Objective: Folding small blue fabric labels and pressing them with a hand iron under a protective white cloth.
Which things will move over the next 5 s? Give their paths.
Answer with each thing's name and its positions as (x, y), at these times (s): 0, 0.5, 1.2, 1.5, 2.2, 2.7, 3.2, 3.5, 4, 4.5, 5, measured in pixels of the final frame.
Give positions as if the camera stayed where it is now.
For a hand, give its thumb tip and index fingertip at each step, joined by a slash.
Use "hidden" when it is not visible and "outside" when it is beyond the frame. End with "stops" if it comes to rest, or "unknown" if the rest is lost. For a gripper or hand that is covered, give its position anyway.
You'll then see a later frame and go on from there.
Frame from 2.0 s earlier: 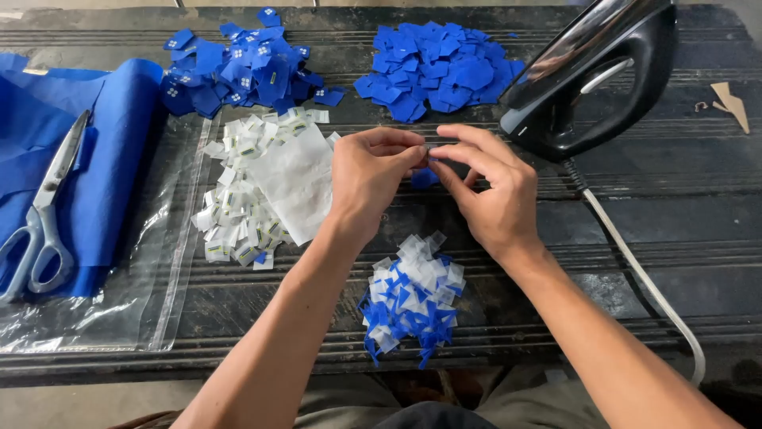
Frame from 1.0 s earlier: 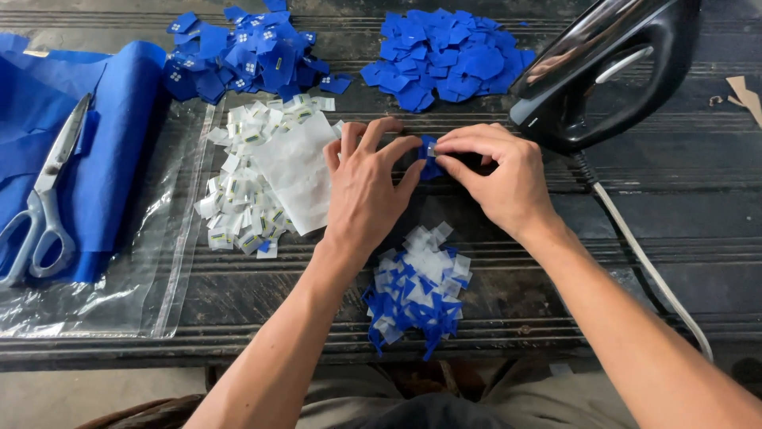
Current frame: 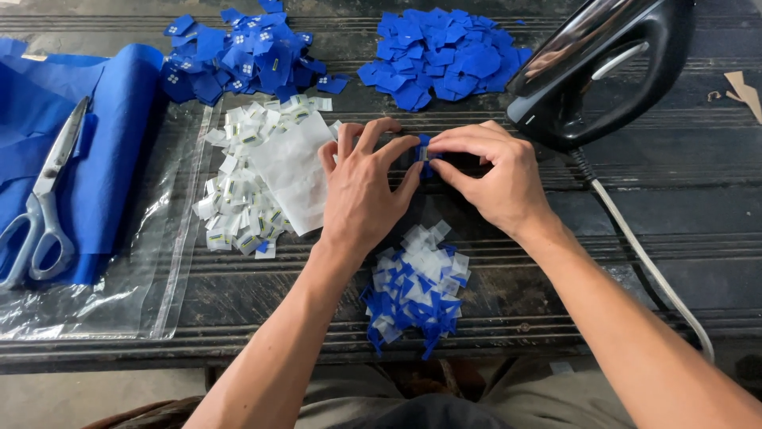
white pressing cloth: (294, 170) (294, 170) (294, 170) (294, 170) (294, 170) (294, 170) (294, 170) (294, 170) (288, 168) (322, 85) (423, 127)
left hand: (417, 168)/(415, 145) (422, 174)/(415, 146) (418, 173)/(414, 147) (419, 172)/(415, 147) (419, 171)/(415, 145) (418, 170)/(414, 144) (406, 158)/(397, 124) (349, 159)/(343, 121) (347, 171)/(311, 120) (318, 137)/(292, 45) (440, 162)/(459, 94)
right hand: (432, 162)/(427, 150) (432, 163)/(427, 144) (430, 164)/(426, 143) (429, 164)/(426, 142) (429, 164)/(426, 141) (433, 163)/(431, 138) (430, 160)/(431, 137) (432, 158)/(436, 134) (428, 166)/(432, 137) (456, 133)/(442, 137) (462, 135)/(462, 169)

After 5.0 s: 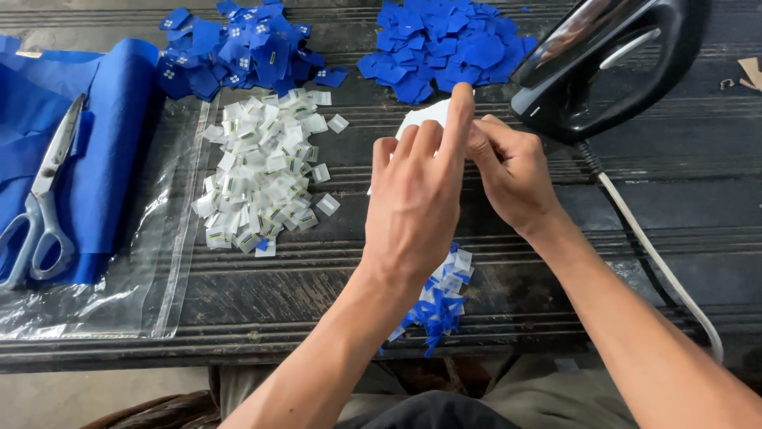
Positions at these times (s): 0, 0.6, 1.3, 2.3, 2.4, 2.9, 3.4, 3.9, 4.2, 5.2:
white pressing cloth: (424, 124) (433, 139) (431, 142) (427, 148) (427, 149) (430, 156) (429, 156) (385, 100) (337, 95) (295, 29)
left hand: (442, 157)/(462, 86) (388, 116)/(369, 92) (385, 138)/(361, 89) (388, 141)/(365, 98) (393, 142)/(377, 107) (420, 168)/(418, 132) (421, 167)/(410, 129) (358, 104)/(356, 88) (313, 93)/(309, 78) (261, 57)/(276, 53)
right hand: (465, 129)/(465, 163) (473, 118)/(473, 155) (471, 115)/(470, 149) (461, 125)/(484, 154) (471, 122)/(485, 153) (434, 154)/(441, 136) (435, 157)/(442, 137) (473, 122)/(462, 119) (443, 141)/(440, 132) (421, 161)/(430, 150)

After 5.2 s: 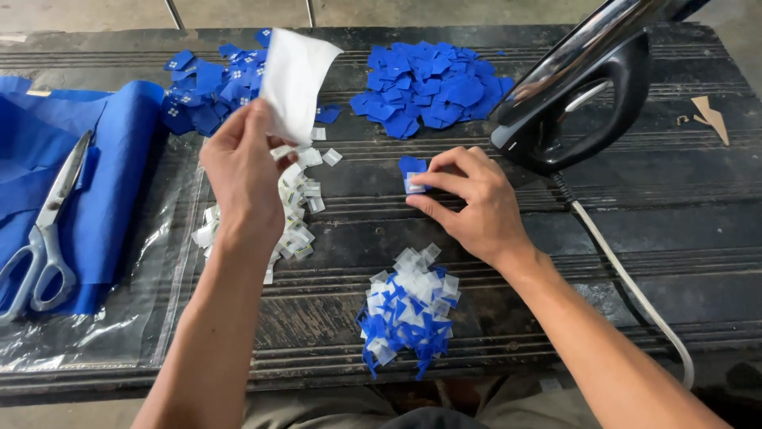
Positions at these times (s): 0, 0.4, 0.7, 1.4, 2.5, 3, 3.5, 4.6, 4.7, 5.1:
white pressing cloth: (295, 83) (371, 154) (300, 113) (340, 125) (367, 188) (371, 179) (345, 171) stops
small translucent white label: (414, 184) (415, 188) (413, 201) (413, 201) (425, 184) (421, 182) (433, 174) (418, 174) stops
left hand: (263, 104)/(276, 100) (343, 158)/(348, 141) (286, 143)/(282, 126) (297, 136)/(304, 116) (329, 179)/(319, 136) (358, 165)/(369, 143) (387, 187)/(413, 183) (378, 193)/(407, 190) stops
right hand: (408, 194)/(417, 184) (419, 179)/(420, 180) (411, 147)/(408, 149) (411, 181)/(409, 178) (429, 179)/(430, 177) (415, 183)/(422, 181) (423, 181)/(432, 163) (419, 181)/(419, 162) stops

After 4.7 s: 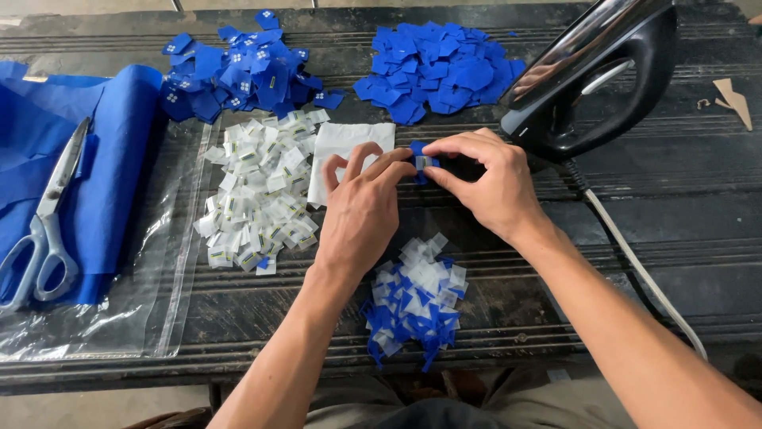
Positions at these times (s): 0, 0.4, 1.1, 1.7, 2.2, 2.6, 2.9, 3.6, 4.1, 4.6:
left hand: (384, 182)/(412, 179) (384, 181)/(411, 174) (387, 182)/(413, 179) (387, 183)/(415, 179) (385, 184)/(415, 179) (387, 184)/(415, 180) (385, 184)/(414, 180) (387, 184)/(414, 181) (384, 184)/(413, 180) (365, 170)/(382, 143)
right hand: (426, 168)/(423, 151) (427, 171)/(422, 150) (436, 156)/(431, 141) (421, 162)/(419, 147) (428, 166)/(429, 146) stops

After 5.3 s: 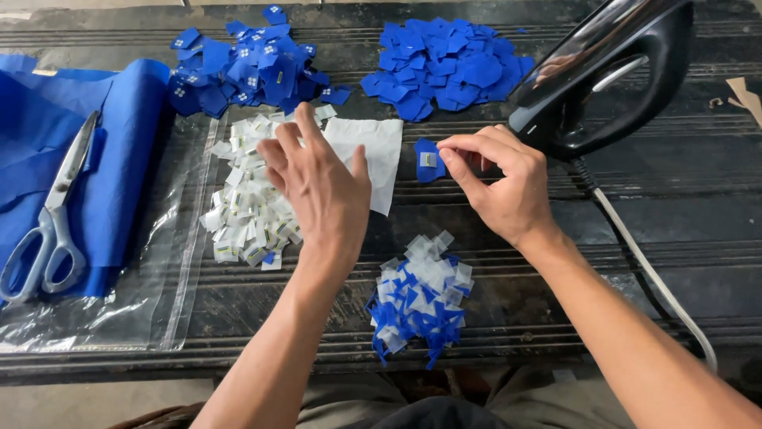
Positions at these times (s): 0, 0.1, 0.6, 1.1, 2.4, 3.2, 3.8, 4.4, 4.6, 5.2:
white pressing cloth: (361, 163) (360, 163) (365, 133) (445, 126) (445, 126) (437, 145) (426, 163) (429, 171) stops
left hand: (351, 156)/(309, 110) (355, 161)/(310, 114) (336, 131)/(299, 90) (380, 109)/(379, 110) (322, 158)/(317, 146) (415, 147)/(396, 104) (396, 153)/(379, 129) (397, 159)/(382, 135) (396, 156)/(379, 135) (426, 188)/(414, 155)
right hand: (441, 148)/(440, 147) (441, 148)/(440, 147) (443, 147)/(440, 146) (471, 135)/(474, 167) (480, 134)/(479, 168) (475, 130)/(475, 151) (449, 151)/(469, 167) (450, 159)/(474, 174) (456, 159)/(478, 174) (501, 140)/(526, 146)

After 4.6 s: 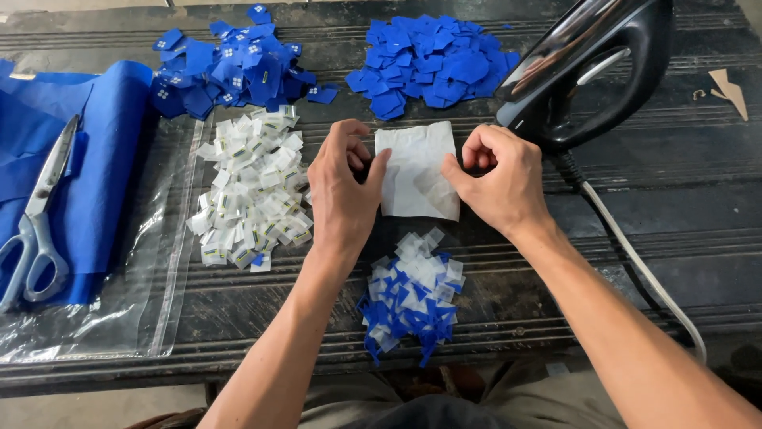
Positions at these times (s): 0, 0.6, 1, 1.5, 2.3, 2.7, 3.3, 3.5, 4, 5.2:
black hand iron: (589, 72) (589, 72) (589, 72) (572, 49) (542, 151) (537, 148) (536, 151) (534, 143) (535, 149) (585, 53)
left hand: (385, 154)/(367, 133) (416, 186)/(403, 153) (418, 182)/(403, 152) (419, 184)/(403, 151) stops
right hand: (445, 156)/(468, 171) (488, 136)/(514, 141) (625, 62)/(657, 102) (603, 14)/(612, 45) (495, 131)/(549, 127) (486, 132)/(537, 126) (484, 140)/(531, 135) (485, 132)/(528, 127) (485, 137)/(529, 131) (667, 27)/(629, 53)

